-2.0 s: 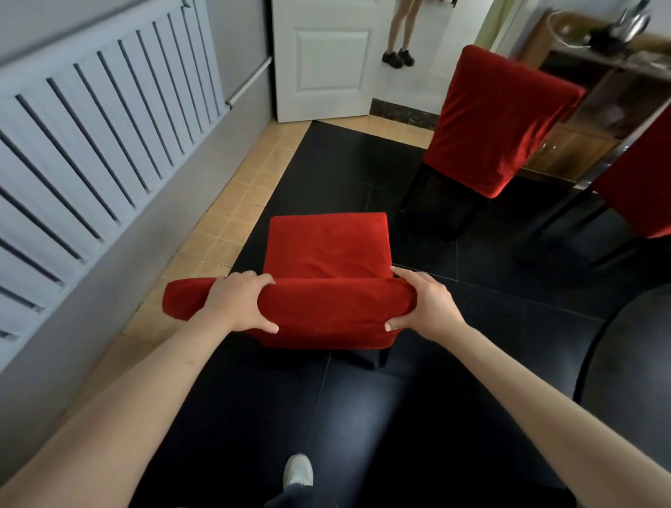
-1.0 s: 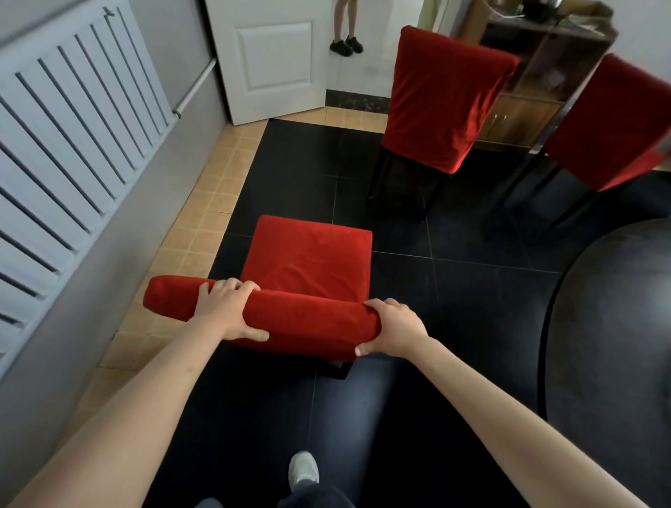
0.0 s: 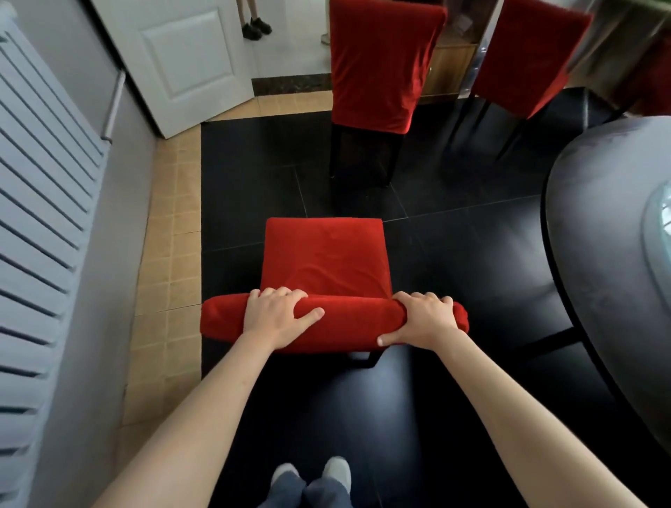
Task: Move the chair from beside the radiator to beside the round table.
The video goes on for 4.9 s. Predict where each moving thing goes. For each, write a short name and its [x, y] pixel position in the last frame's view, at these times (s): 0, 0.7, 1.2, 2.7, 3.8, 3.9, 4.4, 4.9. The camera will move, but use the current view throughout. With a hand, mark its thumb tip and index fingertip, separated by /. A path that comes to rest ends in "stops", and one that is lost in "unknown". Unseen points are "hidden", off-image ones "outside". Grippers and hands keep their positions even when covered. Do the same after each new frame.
red covered dining chair: [328, 299] [315, 336] [300, 359] [230, 400] [206, 385] [210, 384] [258, 371] [341, 362]
left hand: [322, 306]/[305, 295] [307, 337]/[299, 318] [291, 350]/[288, 329] [234, 373]/[248, 354] [212, 377]/[233, 359] [216, 376]/[234, 358] [264, 362]/[275, 346] [343, 348]/[348, 334]
right hand: [374, 339]/[391, 301] [348, 393]/[386, 363] [320, 424]/[372, 400] [211, 469]/[283, 483] [177, 465]/[254, 502] [179, 464]/[257, 501] [227, 445]/[303, 483] [314, 425]/[383, 461]

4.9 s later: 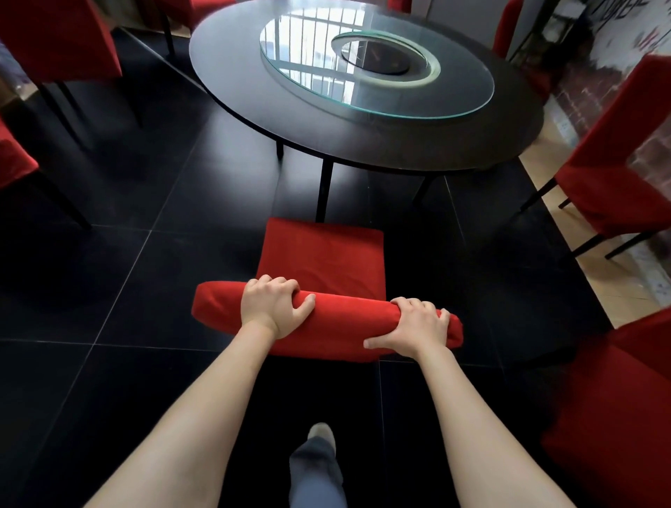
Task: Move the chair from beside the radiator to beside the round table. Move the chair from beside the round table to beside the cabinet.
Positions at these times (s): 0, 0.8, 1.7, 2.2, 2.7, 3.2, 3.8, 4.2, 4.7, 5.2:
red covered dining chair: [325, 296] [335, 256] [336, 251] [256, 236] stops
red dining chair with wrinkled cover: [13, 159] [13, 159] [13, 159] [13, 159] [13, 159] [13, 159] [13, 159] outside outside outside
left hand: [312, 293]/[293, 293] [326, 220]/[308, 228] [309, 214]/[291, 206] [145, 169]/[114, 162] outside outside outside outside outside outside
right hand: [360, 340]/[390, 302] [366, 263]/[391, 238] [361, 251]/[376, 219] [230, 198]/[237, 161] [18, 152]/[27, 122] outside outside outside outside outside

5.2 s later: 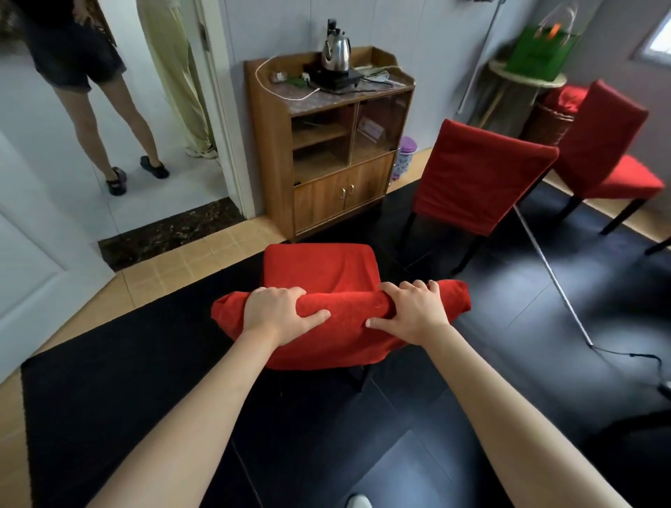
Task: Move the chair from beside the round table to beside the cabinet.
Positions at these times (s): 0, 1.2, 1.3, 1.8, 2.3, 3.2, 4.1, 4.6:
red dining chair with wrinkled cover: [330, 309] [326, 359] [323, 364] [310, 377] [298, 389] [273, 398] [260, 403] [280, 409]
left hand: [330, 308]/[302, 287] [267, 365]/[272, 323] [251, 371]/[267, 327] [214, 377]/[248, 334] [195, 360]/[241, 326] [170, 346]/[221, 325] [167, 339]/[213, 321] [202, 344]/[243, 327]
right hand: [363, 321]/[380, 286] [286, 407]/[344, 389] [275, 415]/[334, 402] [232, 432]/[296, 432] [193, 420]/[248, 446] [152, 404]/[192, 449] [141, 391]/[168, 446] [176, 396]/[202, 456]

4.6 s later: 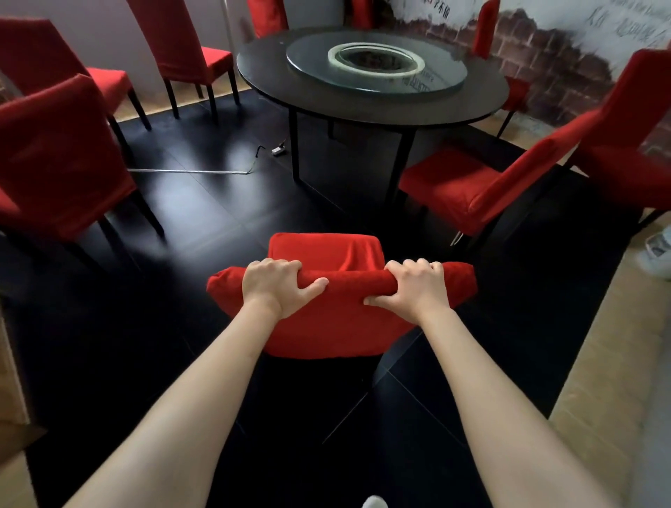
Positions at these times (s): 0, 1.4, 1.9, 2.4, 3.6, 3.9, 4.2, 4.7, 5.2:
red dining chair with wrinkled cover: [333, 295] [342, 258] [344, 257] [341, 255] [342, 231] [349, 223] [352, 218] [354, 215] [347, 216]
left hand: [324, 279]/[294, 278] [360, 196]/[331, 203] [359, 198]/[331, 206] [357, 197]/[329, 203] [331, 147]/[313, 153] [336, 136]/[319, 144] [340, 128]/[323, 138] [343, 124]/[325, 135] [332, 127]/[318, 119]
right hand: [362, 298]/[390, 277] [387, 212]/[407, 202] [387, 212]/[407, 201] [386, 211]/[404, 198] [355, 164]/[377, 159] [358, 153]/[380, 149] [361, 146]/[380, 142] [363, 142]/[382, 138] [360, 141]/[377, 134]

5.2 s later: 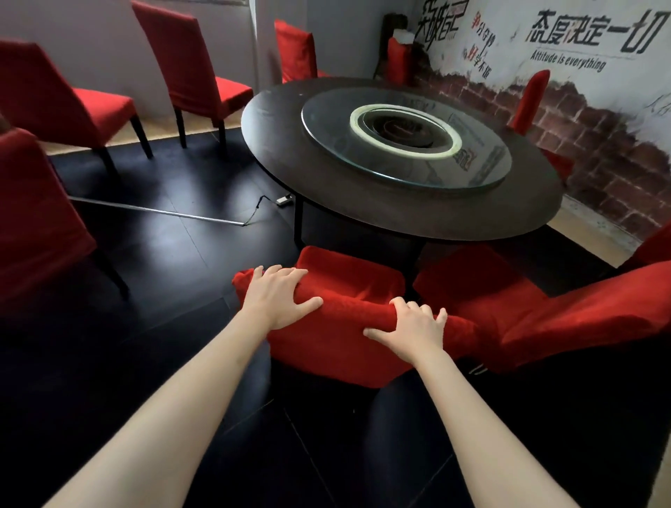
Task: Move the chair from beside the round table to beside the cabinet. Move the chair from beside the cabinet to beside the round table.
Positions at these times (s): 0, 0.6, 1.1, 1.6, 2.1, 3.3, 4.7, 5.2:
red dining chair with wrinkled cover: [344, 319] [155, 243] stops
red covered dining chair: [37, 215] [37, 215] [37, 215] [37, 215] [37, 215] outside outside outside
left hand: [321, 297]/[304, 269] [164, 271]/[139, 257] outside outside outside outside outside outside
right hand: [362, 325]/[390, 301] [238, 277]/[249, 240] [80, 241]/[96, 209] outside/[4, 176] outside outside outside outside

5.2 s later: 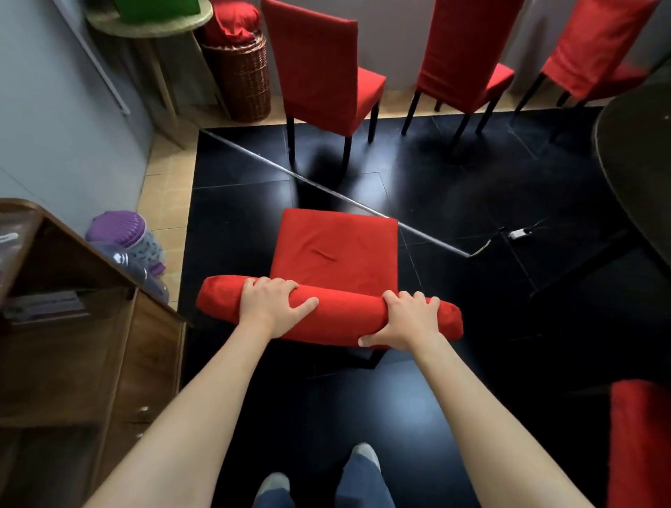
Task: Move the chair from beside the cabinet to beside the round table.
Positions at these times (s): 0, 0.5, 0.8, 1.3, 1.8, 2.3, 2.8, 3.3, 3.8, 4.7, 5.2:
red covered dining chair: [333, 287] [339, 307] [339, 307] [352, 293] [366, 271] [366, 273] [369, 292] [368, 308] [367, 309] [357, 336] [365, 338]
left hand: [315, 297]/[295, 287] [298, 321]/[287, 304] [298, 318]/[284, 305] [325, 296]/[303, 291] [351, 260]/[328, 260] [349, 265]/[328, 265] [332, 281]/[320, 272] [320, 291]/[314, 278] [318, 291]/[320, 277] [291, 304]/[306, 292] [302, 302]/[312, 294]
right hand: [356, 342]/[385, 307] [327, 380]/[373, 350] [331, 380]/[370, 344] [360, 354]/[390, 317] [385, 309]/[415, 283] [377, 312]/[418, 297] [346, 338]/[395, 335] [321, 350]/[380, 355] [317, 350]/[374, 362] [266, 363]/[323, 397] [277, 362]/[345, 390]

